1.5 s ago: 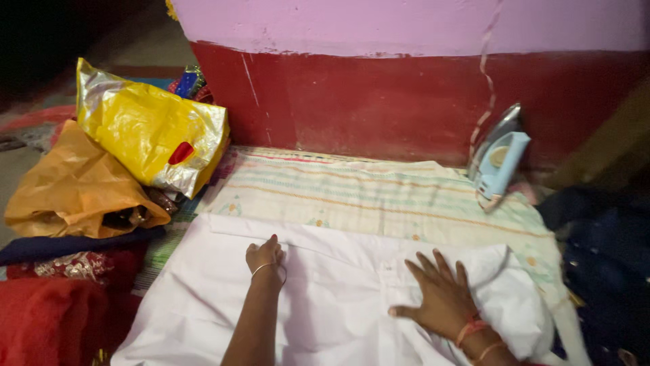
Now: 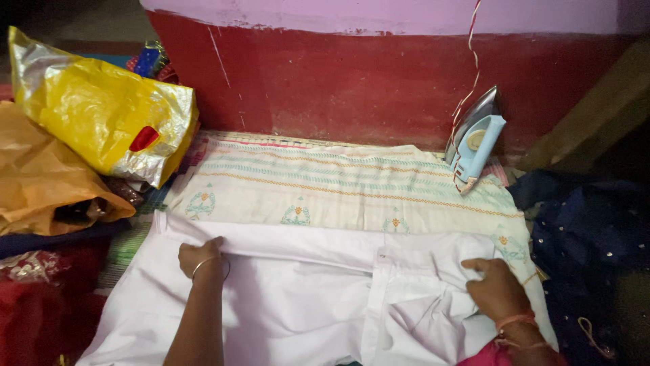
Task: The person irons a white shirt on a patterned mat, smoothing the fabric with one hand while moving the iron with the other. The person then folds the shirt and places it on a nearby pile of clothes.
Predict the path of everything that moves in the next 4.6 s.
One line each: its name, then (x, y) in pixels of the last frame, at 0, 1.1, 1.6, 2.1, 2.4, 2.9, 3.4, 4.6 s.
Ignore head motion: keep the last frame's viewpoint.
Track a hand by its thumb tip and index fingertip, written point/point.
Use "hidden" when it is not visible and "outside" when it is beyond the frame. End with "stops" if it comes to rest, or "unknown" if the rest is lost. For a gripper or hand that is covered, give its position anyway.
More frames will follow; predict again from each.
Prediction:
white shirt: (325, 295) (324, 293) (316, 299) (308, 293) (308, 289) (307, 285) (294, 289) (310, 287)
left hand: (221, 240)/(202, 251) (330, 247)/(320, 220) (224, 233)/(205, 211) (149, 235)/(137, 233) (175, 240)/(163, 253) (172, 225)/(164, 229) (193, 216)/(172, 204) (267, 231)/(250, 206)
right hand: (473, 282)/(466, 263) (368, 269)/(384, 237) (364, 269)/(388, 235) (312, 253)/(322, 219) (310, 257)/(318, 223) (302, 251)/(309, 218) (296, 247)/(305, 215) (329, 241)/(340, 215)

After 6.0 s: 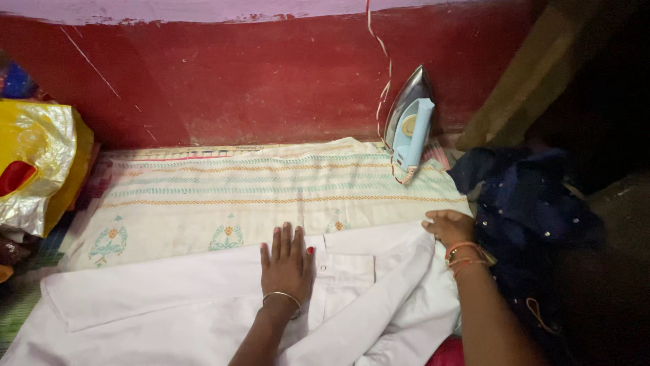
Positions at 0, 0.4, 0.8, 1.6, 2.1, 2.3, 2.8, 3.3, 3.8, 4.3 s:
white shirt: (254, 310) (256, 311) (258, 308) (257, 313) (261, 294) (265, 288) (244, 315) (246, 308) (179, 334) (201, 334)
light blue iron: (409, 125) (409, 125) (409, 125) (409, 125) (414, 120) (423, 116) (307, 231) (194, 277) (93, 284) (151, 269)
left hand: (310, 251)/(296, 226) (311, 248)/(295, 222) (311, 249)/(295, 222) (321, 285)/(308, 257) (275, 232)/(260, 207) (280, 226)/(265, 201) (193, 279)/(180, 252) (49, 303)/(34, 292) outside (67, 327)/(71, 296)
right hand: (422, 222)/(427, 215) (359, 233)/(377, 201) (352, 240)/(378, 208) (383, 233)/(399, 217) (418, 156)/(428, 133) (419, 144)/(428, 132) (307, 228)/(302, 219) (158, 284)/(189, 257) (43, 295)/(80, 261) (111, 279)/(137, 252)

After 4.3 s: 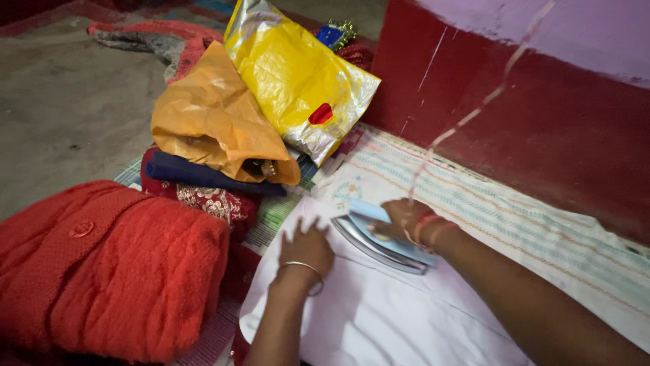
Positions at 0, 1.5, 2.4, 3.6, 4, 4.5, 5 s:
white shirt: (427, 320) (412, 313) (431, 321) (428, 326) (435, 330) (435, 330) (432, 324)
light blue iron: (381, 236) (348, 220) (560, 297) (608, 318) outside (615, 328) outside
left hand: (325, 247)/(327, 224) (362, 277)/(346, 261) (420, 290)/(408, 256) (414, 283)/(403, 245) (408, 271)/(399, 237) (410, 263)/(403, 232) (402, 261)/(399, 230)
right hand: (369, 230)/(383, 218) (342, 216)/(358, 206) (549, 290)/(562, 290) (588, 305)/(607, 310) outside (606, 320)/(622, 315) outside

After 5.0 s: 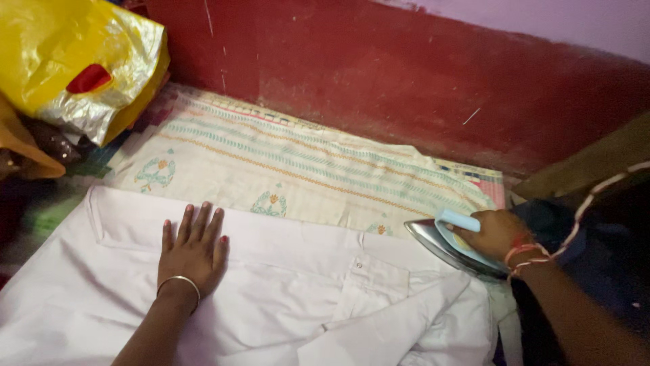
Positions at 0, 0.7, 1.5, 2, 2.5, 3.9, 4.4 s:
white shirt: (264, 295) (274, 280) (284, 299) (275, 292) (285, 309) (281, 316) (284, 315)
light blue iron: (457, 244) (443, 145) (435, 154) stops
left hand: (223, 240)/(217, 208) (255, 228)/(248, 194) (365, 294)/(356, 252) (195, 210)/(190, 214) (233, 252)/(223, 216) (156, 245)/(145, 244) (174, 259)/(128, 231)
right hand: (452, 229)/(468, 231) (428, 172)/(446, 157) (450, 307)/(428, 267) (435, 297)/(436, 281) (420, 285)/(436, 268) (398, 322)/(387, 312) (397, 308)/(390, 297)

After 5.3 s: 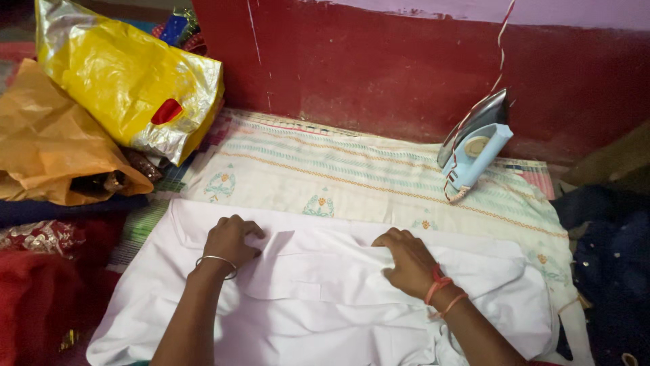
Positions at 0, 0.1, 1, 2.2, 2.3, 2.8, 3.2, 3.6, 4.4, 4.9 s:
white shirt: (330, 295) (329, 296) (325, 303) (335, 301) (333, 304) (342, 307) (343, 307) (333, 296) (339, 291) (335, 286)
left hand: (255, 257)/(258, 233) (258, 256)/(255, 223) (194, 324)/(203, 322) (425, 306)/(418, 290) (419, 303)/(418, 302) (431, 325)/(439, 314) (421, 290)/(422, 285) (317, 261)/(319, 259) (254, 223)/(240, 221) (240, 211)/(229, 199)
right hand: (384, 273)/(376, 245) (377, 279)/(369, 243) (457, 275)/(457, 260) (459, 324)/(456, 321) (466, 311)/(462, 309) (452, 291)/(446, 286) (456, 279)/(462, 278) (448, 242)/(453, 245) (446, 236)/(452, 238) (443, 235)/(451, 237)

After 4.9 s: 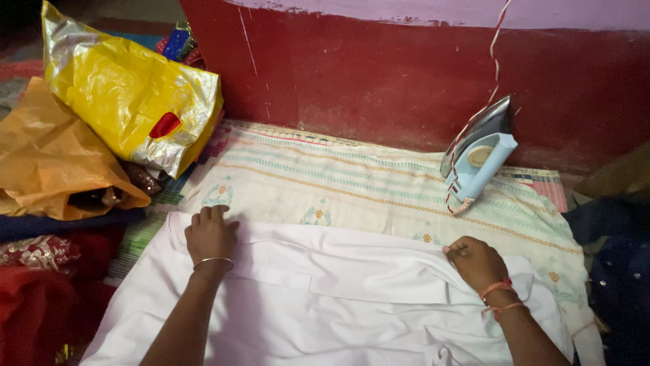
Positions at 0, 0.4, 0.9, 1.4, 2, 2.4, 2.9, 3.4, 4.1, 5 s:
white shirt: (330, 300) (329, 305) (327, 303) (336, 304) (333, 306) (333, 305) (342, 306) (348, 307) (350, 305) (336, 308)
left hand: (236, 221)/(225, 209) (291, 246)/(288, 225) (426, 237)/(424, 234) (435, 241)/(436, 237) (232, 248)/(200, 251) (235, 254)/(217, 265) (243, 253)/(215, 256) (261, 242)/(226, 223) (214, 236)/(208, 233) (383, 313)/(386, 273)
right hand: (445, 248)/(454, 249) (432, 300)/(450, 290) (439, 306)/(442, 303) (441, 341)/(439, 340) (378, 270)/(394, 238) (375, 277)/(390, 245) (370, 279)/(388, 246) (371, 281)/(388, 246) (369, 281)/(387, 246) (396, 267)/(413, 240)

